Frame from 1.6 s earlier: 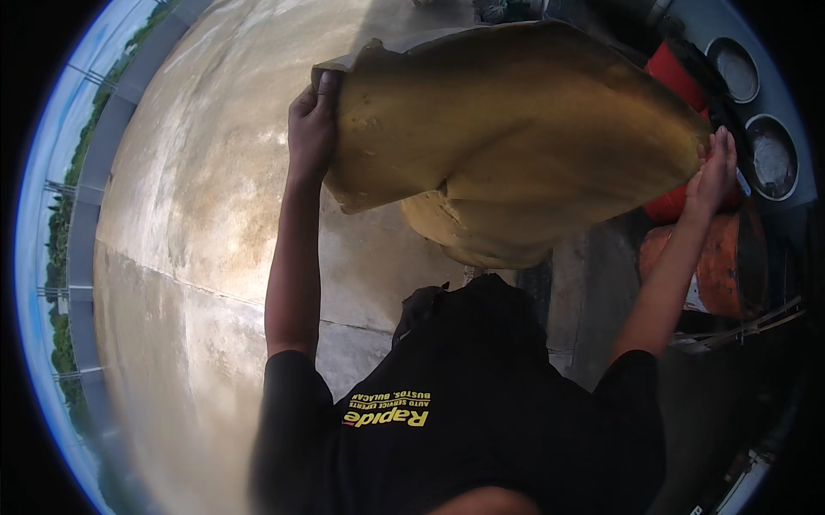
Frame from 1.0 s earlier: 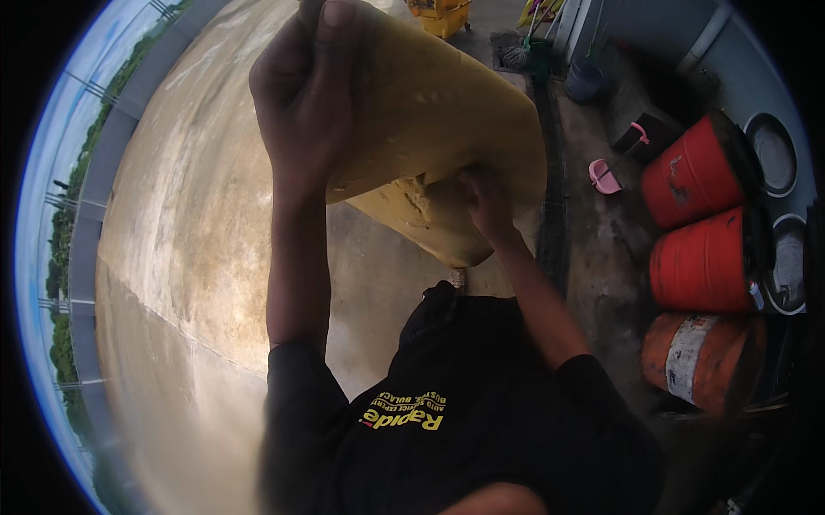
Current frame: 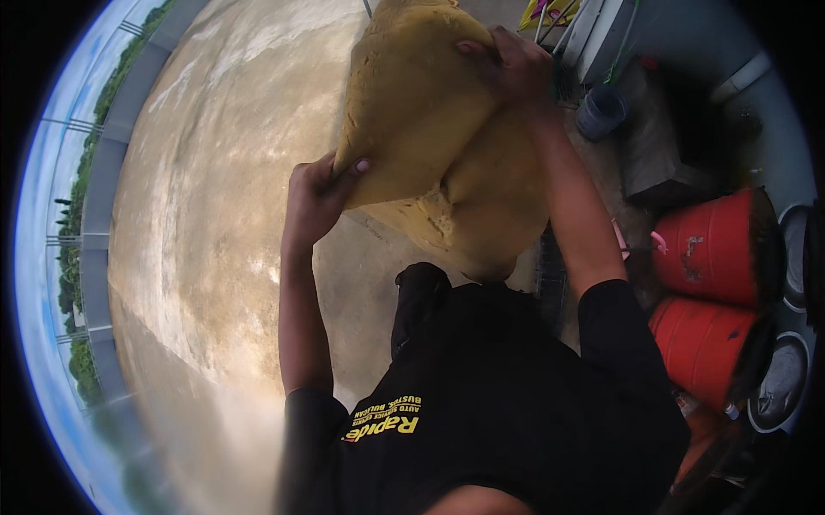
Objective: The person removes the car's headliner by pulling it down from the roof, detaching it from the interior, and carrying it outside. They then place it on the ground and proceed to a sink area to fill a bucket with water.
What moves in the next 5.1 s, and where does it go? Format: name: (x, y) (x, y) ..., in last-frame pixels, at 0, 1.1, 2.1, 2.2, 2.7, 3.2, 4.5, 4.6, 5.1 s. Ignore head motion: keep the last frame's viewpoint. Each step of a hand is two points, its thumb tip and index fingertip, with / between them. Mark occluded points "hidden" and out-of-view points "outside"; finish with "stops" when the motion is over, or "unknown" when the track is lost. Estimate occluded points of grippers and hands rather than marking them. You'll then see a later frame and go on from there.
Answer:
gray headliner with yellow foam backing: (445, 135) (385, 35) (434, 18) (428, 35) (423, 77) (418, 41) (422, 69) (423, 71) (417, 78)
left hand: (361, 158)/(359, 156) (258, 17)/(266, 24) (446, 52)/(483, 34) (461, 63)/(506, 52) (425, 106)/(463, 99) (385, 58)/(384, 46) (291, 50)/(296, 43) (289, 63)/(293, 53) (284, 37)/(290, 39)
right hand: (458, 50)/(486, 38) (537, 35)/(537, 37) outside outside (407, 69)/(406, 69) (438, 45)/(444, 45) (464, 66)/(456, 25) (452, 53)/(448, 14) (488, 82)/(484, 66)

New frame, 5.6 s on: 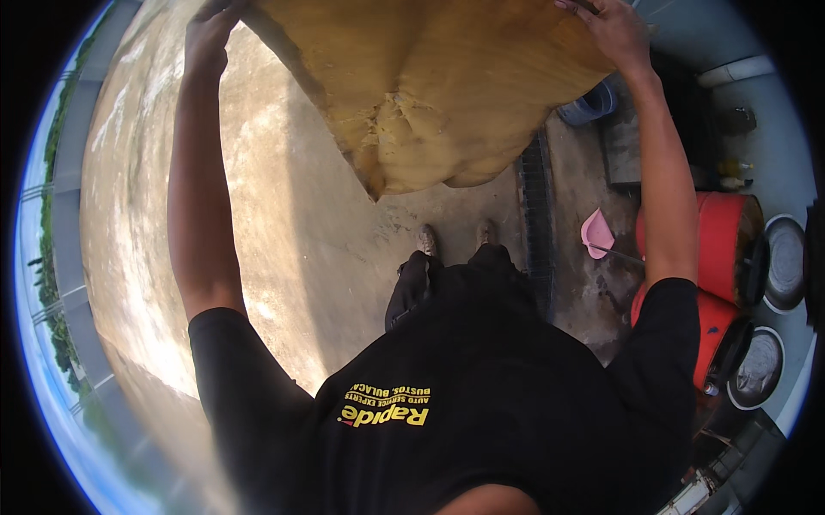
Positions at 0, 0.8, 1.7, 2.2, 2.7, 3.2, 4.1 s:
gray headliner with yellow foam backing: (419, 84) (444, 146) stops
left hand: outside (350, 268)/(361, 260) (389, 320)/(393, 314) (444, 260)/(448, 258) (469, 223)/(471, 227) (550, 89)/(551, 93) (650, 102)/(648, 106)
right hand: (572, 17)/(585, 12) (499, 264)/(495, 257) (554, 336)/(550, 336) (551, 361)/(549, 362) (626, 253)/(624, 251) (665, 223)/(665, 221) (659, 143)/(656, 149)

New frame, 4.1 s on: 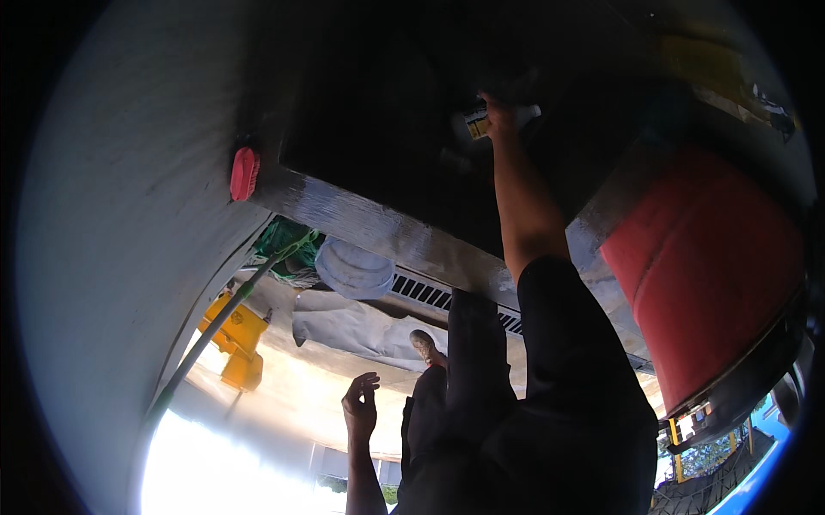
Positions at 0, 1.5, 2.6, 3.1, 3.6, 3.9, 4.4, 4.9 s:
black bucket: (500, 71) outside outside outside outside outside outside outside
right hand: (481, 89)/(490, 87) (566, 33)/(560, 7) (564, 38)/(557, 7) (561, 32)/(554, 7) (561, 33)/(551, 9) (561, 44)/(548, 11) (561, 42)/(550, 9) (564, 40)/(555, 15)

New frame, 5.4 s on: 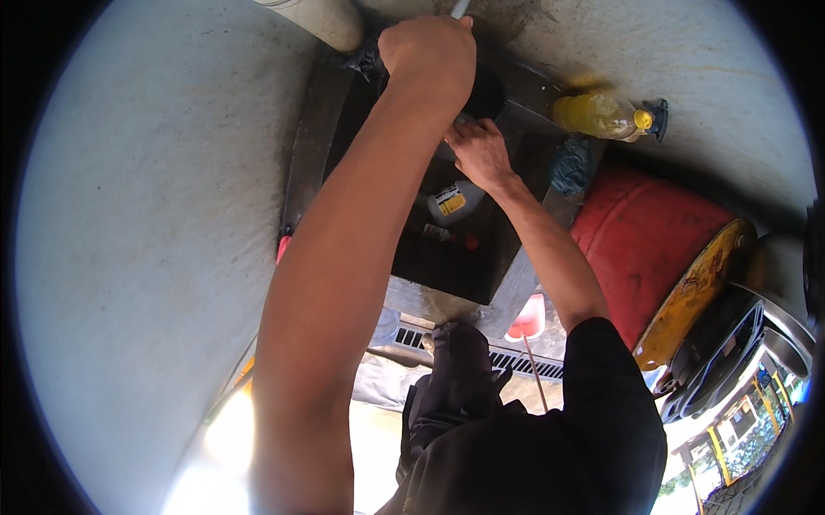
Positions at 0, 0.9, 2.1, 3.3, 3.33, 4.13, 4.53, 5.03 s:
black bucket: (480, 93) (460, 97) (317, 457) (354, 477) (355, 477) (344, 474) (324, 470) (317, 469)
metal faucet handle: (459, 10) (458, 18) (421, 146) stops
left hand: (462, 23)/(440, 52) (475, 38)/(431, 49) (354, 471)/(349, 469) (524, 385)/(522, 376) (524, 384)/(522, 374) (514, 392)/(509, 383) stops
right hand: (460, 151)/(451, 134) (463, 157)/(451, 136) (355, 457)/(339, 456) (368, 482)/(356, 482) (369, 482)/(357, 482) (362, 482)/(353, 482) (342, 477)/(335, 478) (337, 476)/(330, 477)

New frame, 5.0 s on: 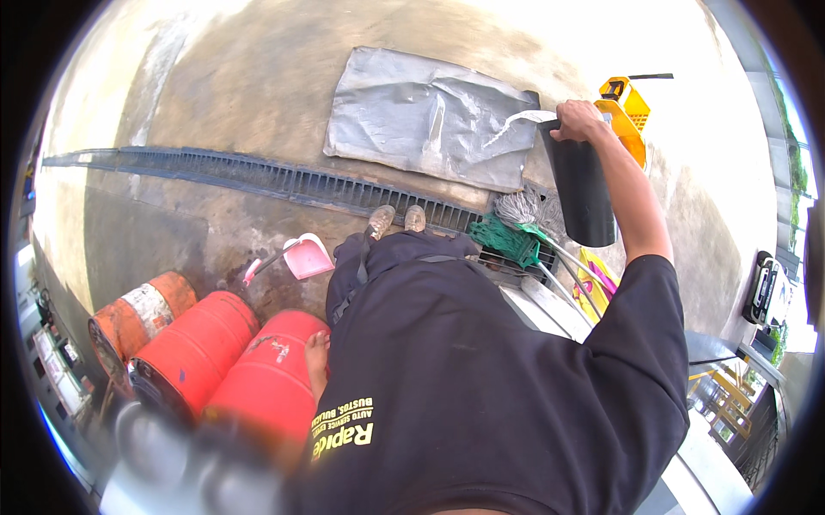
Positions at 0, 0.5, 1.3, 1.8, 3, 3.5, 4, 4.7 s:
black bucket: (580, 180) (534, 130) (506, 99) (470, 87) (488, 351) (365, 429) (324, 412) (322, 412)
left hand: (318, 331)/(324, 330) (325, 337)/(331, 336) (347, 347)/(353, 347) (306, 318)/(313, 318) (258, 182)/(256, 188) (397, 192)/(391, 184) (439, 282)/(434, 272) (445, 317)/(443, 307)
right hand: (555, 133)/(570, 125) (493, 86)/(504, 69) (449, 61)/(456, 43) (414, 53)/(422, 33) (469, 362)/(468, 371) (372, 428)/(366, 426) (351, 423)/(338, 421) (357, 459)/(351, 461)

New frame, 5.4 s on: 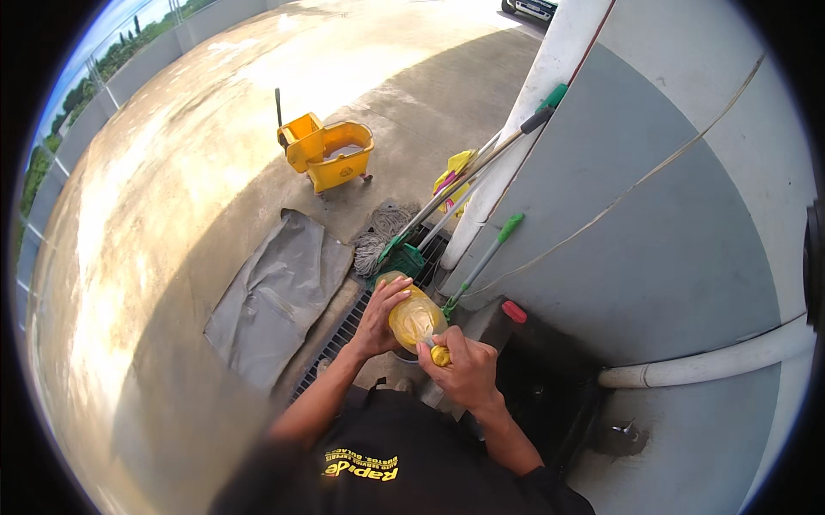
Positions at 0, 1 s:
plastic bottle of yellow liquid: (415, 318) (212, 299)
left hand: (418, 337)/(409, 291) (189, 299)/(204, 286)
right hand: (422, 348)/(442, 345) (444, 418)/(447, 422)

